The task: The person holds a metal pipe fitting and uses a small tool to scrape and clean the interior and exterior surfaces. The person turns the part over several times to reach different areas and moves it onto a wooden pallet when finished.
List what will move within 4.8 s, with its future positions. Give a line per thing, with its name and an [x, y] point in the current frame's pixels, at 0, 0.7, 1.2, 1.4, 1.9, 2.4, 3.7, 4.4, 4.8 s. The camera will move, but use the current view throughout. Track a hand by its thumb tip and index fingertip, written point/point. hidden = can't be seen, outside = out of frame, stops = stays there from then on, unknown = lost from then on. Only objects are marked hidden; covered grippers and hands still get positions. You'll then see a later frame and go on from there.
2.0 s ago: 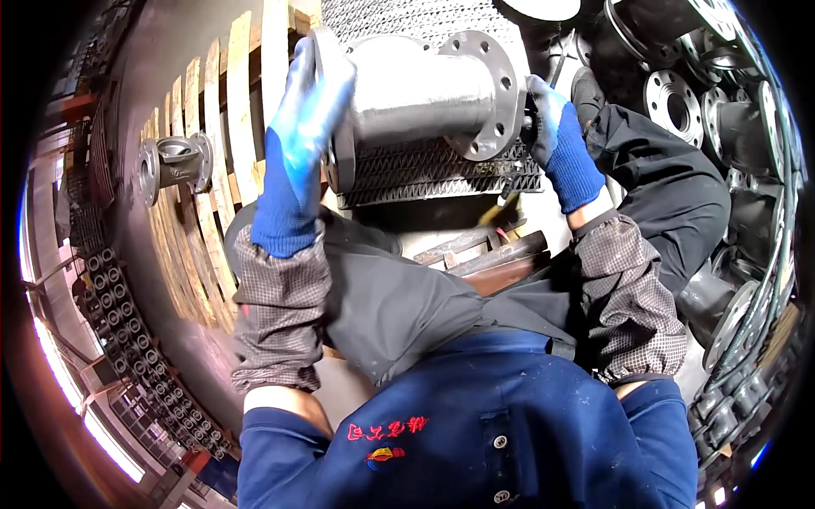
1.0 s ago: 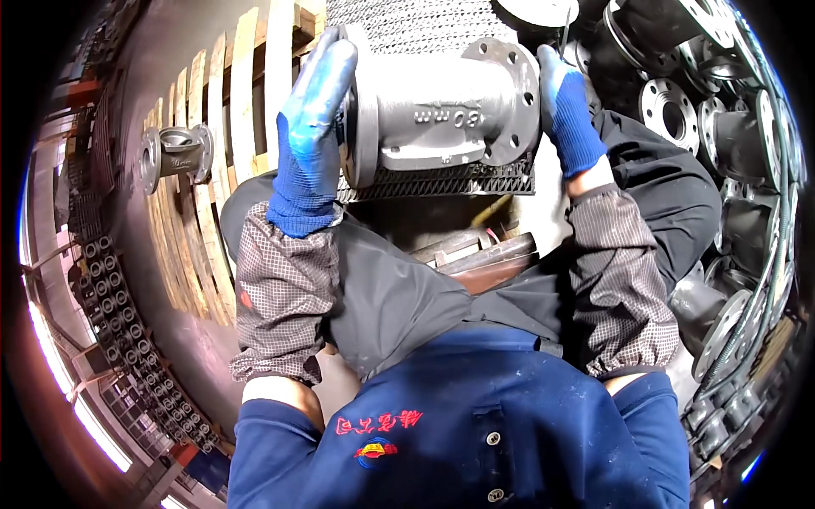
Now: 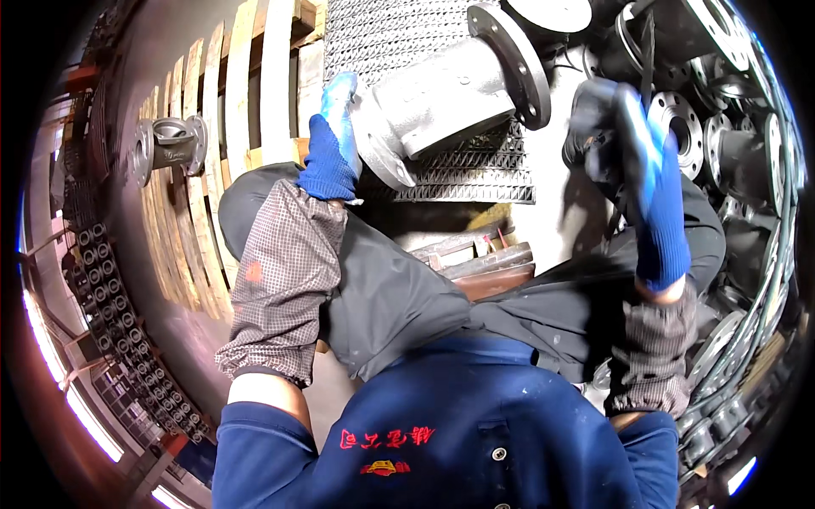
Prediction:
grey flanged metal pipe fitting: [443, 99] [453, 113] [452, 110] [449, 112] [452, 111] [448, 111] [449, 110] [438, 117] [408, 131]
thin metal scraper tool: [647, 76] [495, 128] [492, 120] [490, 124] [489, 116] [491, 119] [529, 76] [559, 135] [521, 203]
left hand: [345, 78]/[363, 74] [372, 96]/[389, 98] [375, 97]/[384, 97] [373, 100]/[382, 101] [379, 99]/[388, 100] [376, 97]/[389, 102] [374, 99]/[389, 104] [339, 110]/[357, 89] [356, 98]/[315, 60]
right hand: [626, 102]/[599, 89] [535, 165]/[507, 120] [526, 164]/[501, 110] [529, 171]/[502, 112] [527, 160]/[505, 112] [526, 146]/[501, 111] [559, 122]/[545, 77] [545, 94]/[540, 87] [496, 157]/[494, 135]

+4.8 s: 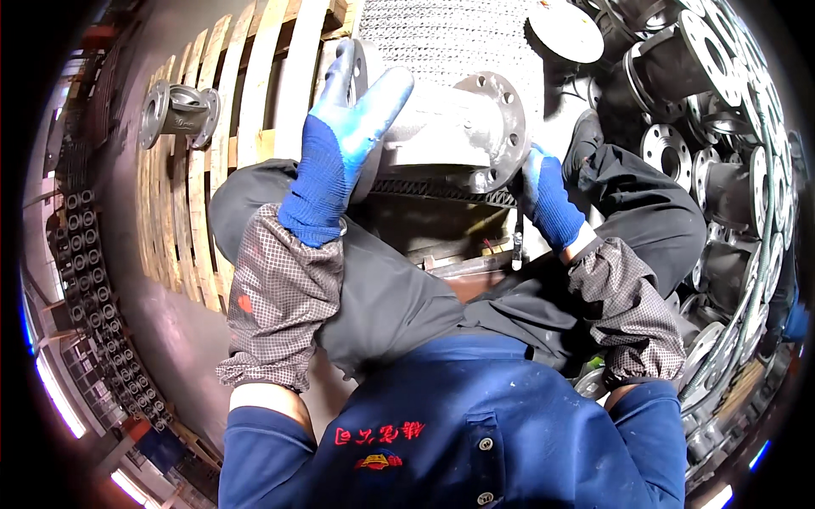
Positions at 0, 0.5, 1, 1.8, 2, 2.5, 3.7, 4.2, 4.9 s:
grey flanged metal pipe fitting: [430, 127] [449, 129] [431, 133] [419, 123] [431, 112] [468, 103] [449, 92] stops
thin metal scraper tool: [521, 210] [571, 41] [541, 89] [544, 50] [478, 138] [576, 72] [569, 95] [574, 57] [562, 49]
left hand: [400, 83]/[362, 45] [467, 128]/[477, 67] [356, 81]/[361, 45] [408, 71]/[399, 75] [386, 78]/[386, 54] [381, 87]/[412, 84] [360, 74]/[381, 67] [388, 101]/[389, 84] [378, 111]/[378, 93]
right hand: [502, 165]/[502, 145] [549, 44]/[532, 54] [516, 83]/[505, 84] [526, 75]/[515, 65] [487, 125]/[481, 77] [546, 87]/[541, 85] [572, 97]/[562, 82] [579, 64]/[572, 47] [567, 57]/[560, 46]

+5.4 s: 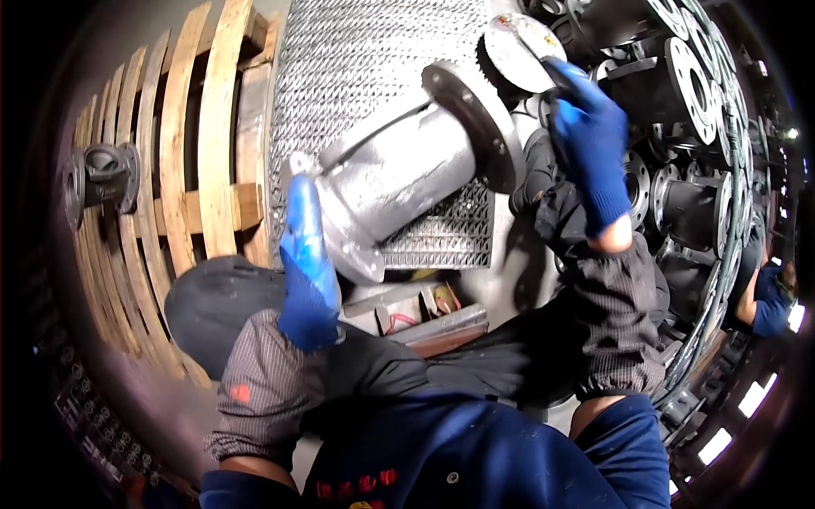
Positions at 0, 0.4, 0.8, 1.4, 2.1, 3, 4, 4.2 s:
thin metal scraper tool: [548, 66] [481, 190] [466, 188] [470, 192] [464, 195] [473, 192] [467, 191] [459, 196]
left hand: [311, 186]/[323, 159] [315, 195]/[335, 179] [313, 200]/[332, 181] [313, 201]/[332, 180] [317, 198]/[333, 177] [298, 202]/[313, 179] [296, 202]/[310, 180] [302, 200]/[314, 176]
right hand: [556, 103]/[547, 68] [517, 237]/[494, 190] [508, 232]/[482, 184] [499, 232]/[483, 183] [501, 239]/[482, 198] [503, 230]/[486, 189] [500, 232]/[478, 186] [496, 238]/[472, 191]

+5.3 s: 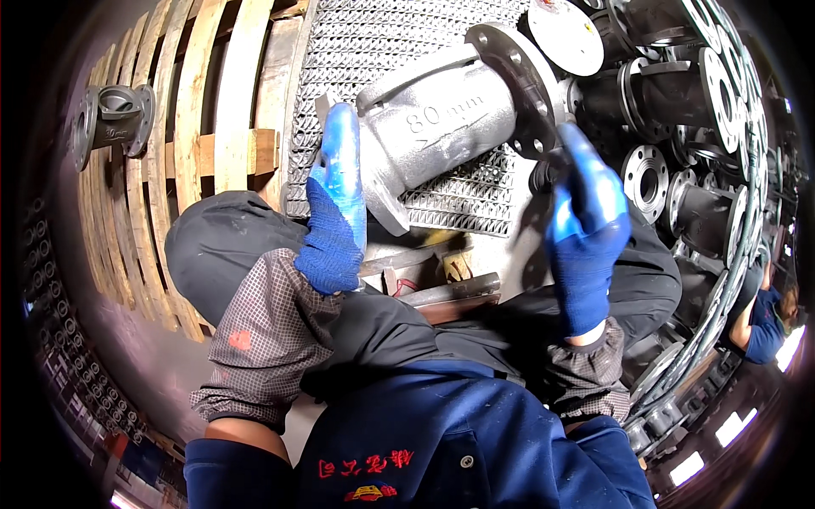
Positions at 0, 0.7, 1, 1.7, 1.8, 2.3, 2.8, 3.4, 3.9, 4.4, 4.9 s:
grey flanged metal pipe fitting: [437, 121] [412, 135] [378, 166] [384, 176] [383, 165] [400, 130] [414, 163] [393, 171] [394, 161] [391, 160] [397, 166]
thin metal scraper tool: [560, 127] [526, 199] [472, 250] [474, 256] [478, 247] [483, 219] [499, 209] [500, 207] [523, 202] [452, 72] [467, 80]
left hand: [339, 126]/[349, 113] [316, 144]/[330, 107] [299, 187]/[273, 155] [336, 209]/[263, 161] [333, 192]/[262, 143] [353, 158]/[277, 94] [321, 141]/[339, 78] [334, 156]/[328, 100] [312, 77]/[309, 47] [324, 74]/[322, 51] [319, 64]/[324, 34]
right hand: [570, 180]/[572, 130] [532, 144]/[529, 128] [480, 193]/[469, 169] [477, 201]/[465, 190] [479, 191]/[468, 182] [488, 157]/[479, 151] [512, 148]/[501, 133] [508, 150]/[499, 122] [537, 133]/[522, 127] [404, 133]/[481, 64] [443, 130]/[497, 71]

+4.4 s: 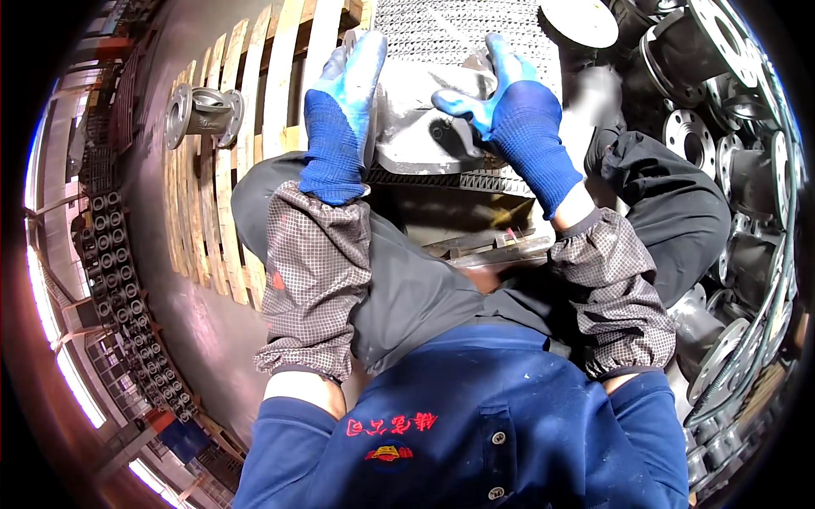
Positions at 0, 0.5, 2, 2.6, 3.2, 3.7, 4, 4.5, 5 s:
grey flanged metal pipe fitting: [430, 117] [432, 115] [506, 134] [550, 138] [548, 140] [550, 139] [540, 125] [476, 106] [476, 106]
thin metal scraper tool: [469, 48] [483, 54] [620, 112] [657, 94] [617, 204] [654, 124] [674, 104] [576, 69] [602, 77]
left hand: [368, 50]/[370, 43] [363, 42]/[368, 30] [451, 94]/[456, 59] [541, 60]/[531, 54] [538, 74]/[521, 47] [542, 71]/[521, 49] [516, 51]/[503, 39] [406, 45]/[393, 30] [351, 120]/[333, 95]
right hand: [438, 96]/[494, 42] [471, 94]/[507, 44] [598, 117]/[585, 100] [666, 119]/[666, 86] [633, 218]/[630, 191] [672, 170]/[662, 137] [676, 125]/[655, 109] [570, 100]/[565, 84] [589, 98]/[582, 90]

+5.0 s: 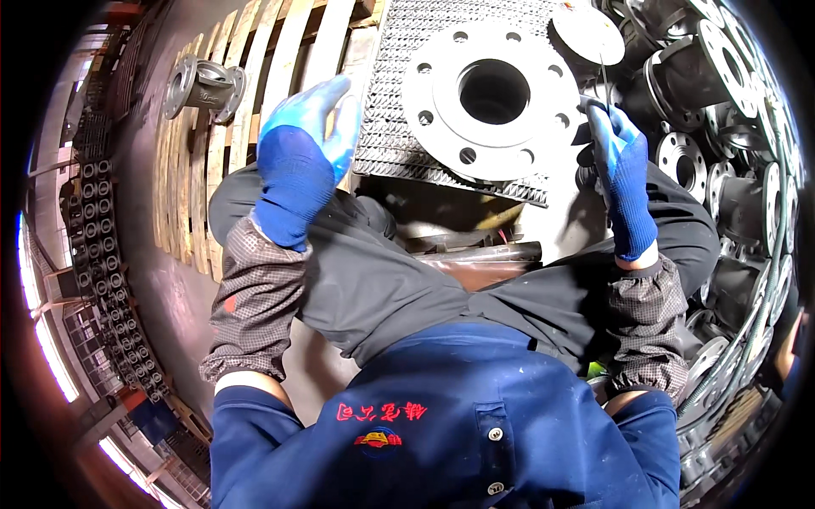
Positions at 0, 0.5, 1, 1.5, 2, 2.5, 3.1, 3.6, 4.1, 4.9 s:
grey flanged metal pipe fitting: [488, 104] [488, 104] [463, 123] [195, 149] [195, 156] [171, 145] [171, 145] [171, 145] [171, 145] [193, 118]
thin metal scraper tool: [605, 92] [572, 92] [553, 91] [248, 97] [279, 89] [472, 61] [438, 68] [447, 66] stops
grey flanged metal pipe fitting: [205, 88] [205, 88] [205, 88] [205, 88] [205, 88] [205, 88] [205, 65] [220, 47] [216, 56] [216, 56]
left hand: [358, 103]/[343, 78] [371, 56]/[356, 24] [394, 85]/[403, 107] [169, 172]/[175, 164] [163, 179]/[173, 179] [164, 114]/[150, 120] [183, 48]/[178, 54] [221, 30]/[209, 20] [182, 153]/[159, 147] [200, 99]/[176, 102]
right hand: [591, 110]/[583, 102] [568, 109]/[567, 92] [543, 89]/[530, 80] [207, 98]/[210, 96] [264, 91]/[263, 85] [464, 61]/[464, 52] [443, 62]/[439, 38] [450, 63]/[447, 35] stops

